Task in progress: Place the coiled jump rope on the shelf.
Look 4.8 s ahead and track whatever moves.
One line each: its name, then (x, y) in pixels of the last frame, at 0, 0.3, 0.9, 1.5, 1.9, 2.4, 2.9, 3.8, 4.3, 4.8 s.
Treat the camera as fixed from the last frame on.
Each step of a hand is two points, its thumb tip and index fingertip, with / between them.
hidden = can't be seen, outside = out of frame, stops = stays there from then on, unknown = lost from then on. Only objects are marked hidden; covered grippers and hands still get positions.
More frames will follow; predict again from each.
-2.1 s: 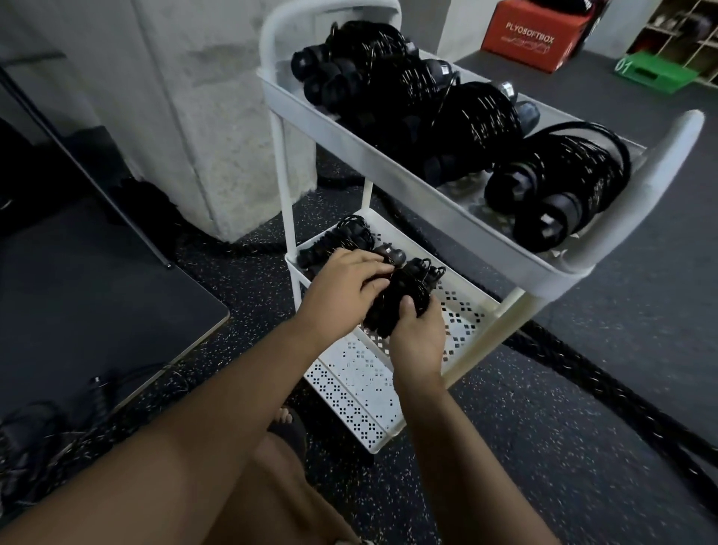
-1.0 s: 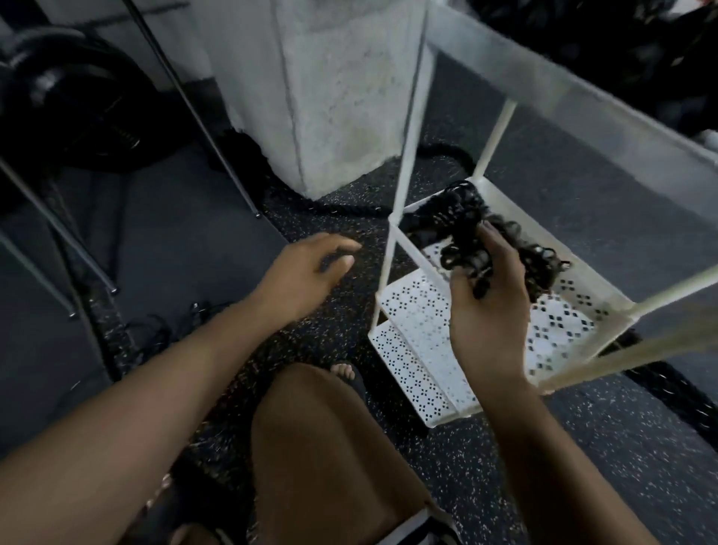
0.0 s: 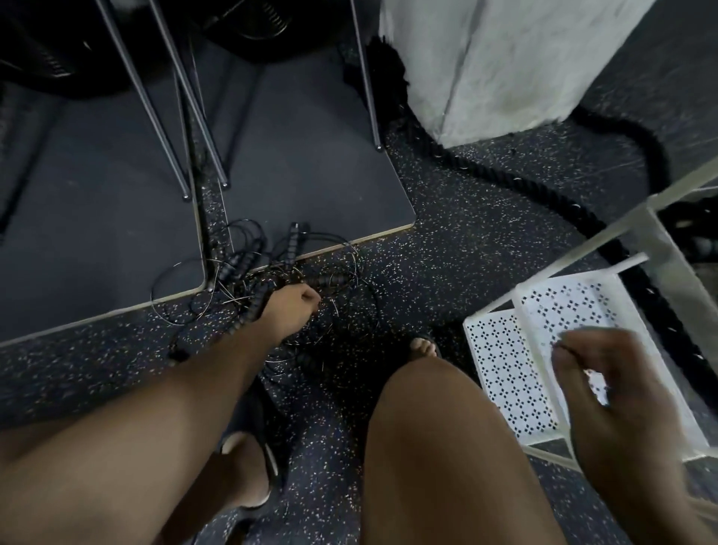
black jump rope with ribbed foam handles: hidden (337, 333) (337, 333) (332, 338) (329, 319) (299, 270) (237, 133) (150, 135) (222, 81) (204, 69)
left hand: (315, 298)/(320, 301) (303, 343)/(312, 339) (317, 379)/(326, 365) (333, 358)/(330, 342) (345, 341)/(337, 319) (296, 302)/(295, 306) (259, 254)/(258, 252) (213, 202)/(215, 203) (226, 166)/(241, 156) (239, 163)/(244, 162)
right hand: (569, 354)/(582, 354) (404, 314)/(400, 309) (350, 356)/(353, 358) (334, 348)/(337, 359) (338, 323)/(348, 327) (310, 255)/(329, 262) (234, 53)/(282, 90) (202, 209)/(207, 170) (249, 142)/(250, 149) (230, 124)/(232, 126)

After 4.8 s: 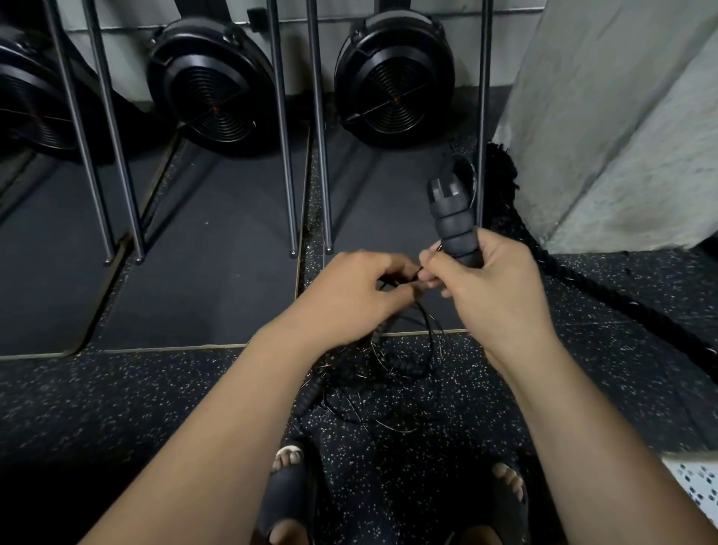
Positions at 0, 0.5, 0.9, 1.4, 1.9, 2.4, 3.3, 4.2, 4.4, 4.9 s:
black jump rope with ribbed foam handles: (454, 230) (559, 192) (451, 232) (566, 195) (452, 231) (506, 209) (507, 215) (467, 245) (465, 240) (450, 250)
left hand: (420, 286)/(421, 283) (402, 282)/(386, 292) (408, 275)/(410, 285) (404, 271)/(402, 282) (414, 272)/(412, 284) (406, 275)/(424, 269) (390, 266)/(406, 263) (376, 240)/(362, 250) (375, 249)/(371, 266) (379, 234)/(382, 248)
right hand: (426, 253)/(429, 256) (504, 197)/(503, 204) (422, 256)/(423, 258) (505, 197)/(502, 205) (422, 252)/(427, 256) (462, 224)/(461, 227) (463, 233)/(464, 236) (424, 262)/(427, 262) (422, 258)/(426, 257) (419, 256)/(414, 260)

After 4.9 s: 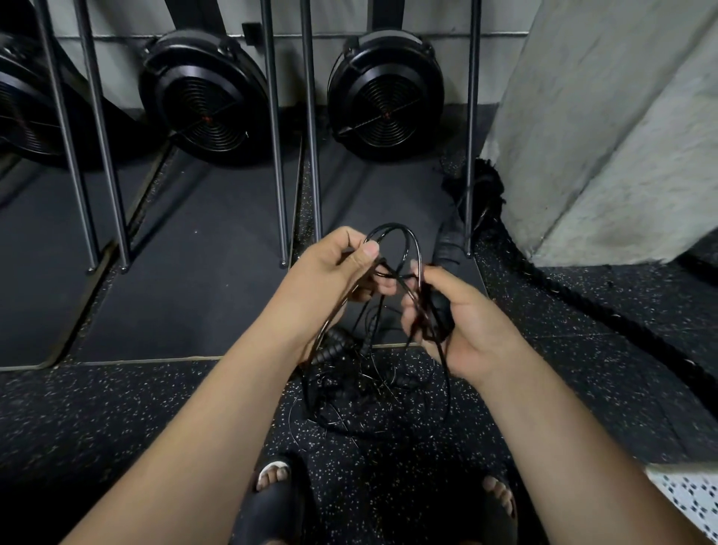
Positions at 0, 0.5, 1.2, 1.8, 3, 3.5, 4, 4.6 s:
black jump rope with ribbed foam handles: (442, 264) (450, 265) (472, 248) (488, 241) (456, 248) (509, 237) (406, 282) (400, 284)
left hand: (372, 247)/(375, 261) (371, 269)/(370, 260) (374, 282)/(385, 284) (338, 304)/(365, 279) (364, 259)/(373, 248) (408, 337)/(408, 340) (358, 232)/(367, 248) (355, 224)/(363, 239)
right hand: (411, 270)/(406, 274) (405, 274)/(418, 266) (426, 261)/(438, 257) (442, 250)/(451, 248) (416, 271)/(421, 268) (460, 243)/(462, 236) (384, 318)/(388, 313) (376, 313)/(382, 305)

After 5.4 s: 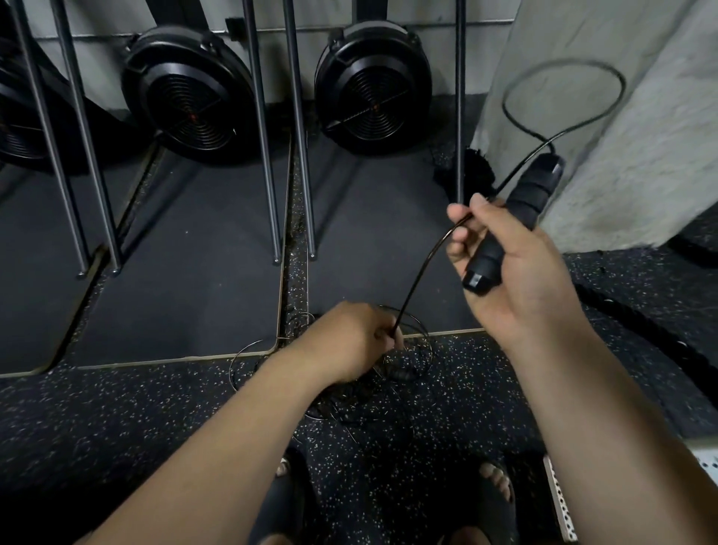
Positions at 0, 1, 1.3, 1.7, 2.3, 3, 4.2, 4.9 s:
black jump rope with ribbed foam handles: (518, 214) (425, 241) (458, 229) (481, 226) (488, 222) (445, 240) (505, 212) (452, 236)
left hand: (386, 336)/(399, 346) (360, 240)/(368, 241) (386, 285)/(402, 265) (425, 325)/(425, 321) (399, 327)/(392, 336) (381, 290)/(400, 296) (359, 276)/(353, 284) (402, 280)/(384, 307)
right hand: (474, 203)/(477, 208) (388, 266)/(398, 258) (412, 243)/(425, 240) (434, 229)/(447, 232) (437, 224)/(451, 227) (407, 260)/(412, 251) (455, 218)/(462, 218) (409, 252)/(415, 246)

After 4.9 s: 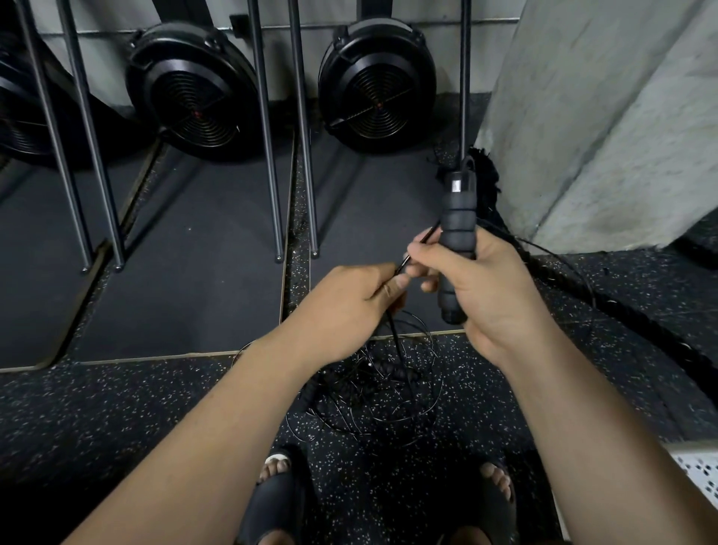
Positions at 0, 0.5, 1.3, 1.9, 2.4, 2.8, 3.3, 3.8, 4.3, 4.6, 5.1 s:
black jump rope with ribbed foam handles: (457, 234) (525, 208) (567, 209) (418, 261) (381, 290) (477, 250) (525, 249) (404, 293) (393, 289) (441, 259) (519, 236)
left hand: (406, 278)/(387, 304) (374, 265)/(365, 282) (382, 342)/(373, 361) (380, 237)/(393, 267) (315, 223)/(339, 241) (405, 268)/(401, 282) (434, 332)/(415, 345) (346, 239)/(358, 256) (321, 219)/(330, 233) (365, 292)/(386, 292) (390, 316)/(388, 326)
right hand: (413, 250)/(419, 243) (471, 204)/(481, 210) (521, 189)/(522, 194) (380, 284)/(381, 267) (351, 328)/(358, 318) (422, 269)/(431, 255) (483, 260)/(477, 250) (374, 322)/(379, 312) (360, 322)/(378, 320) (397, 282)/(409, 276) (468, 233)/(475, 233)

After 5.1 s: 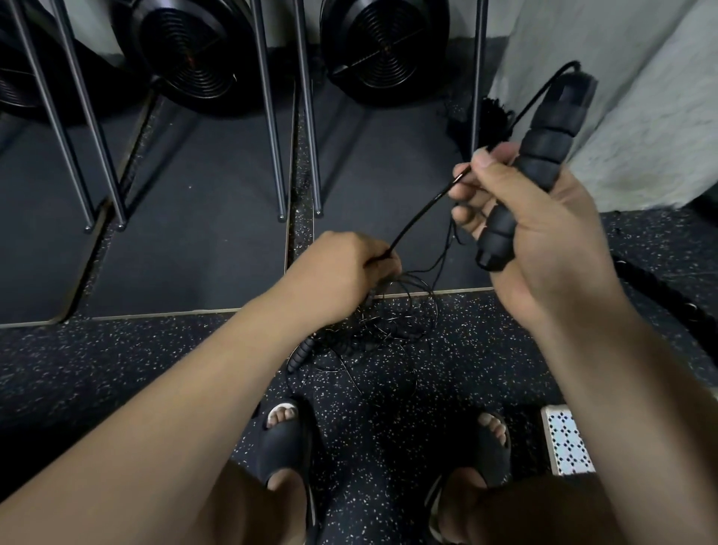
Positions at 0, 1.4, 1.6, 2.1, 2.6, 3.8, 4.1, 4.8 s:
black jump rope with ribbed foam handles: (536, 169) (500, 179) (522, 170) (426, 217) (456, 198) (426, 221) (433, 216) (448, 219)
left hand: (395, 261)/(393, 272) (400, 276)/(408, 275) (400, 272)/(399, 283) (371, 192)/(386, 201) (368, 206)/(383, 205) (367, 196)/(381, 202) (364, 179)/(372, 207) (434, 228)/(415, 243)
right hand: (482, 164)/(489, 164) (445, 182)/(452, 183) (466, 166)/(471, 169) (391, 252)/(397, 241) (410, 219)/(421, 209) (389, 247)/(389, 231) (400, 237)/(409, 220) (434, 199)/(441, 205)

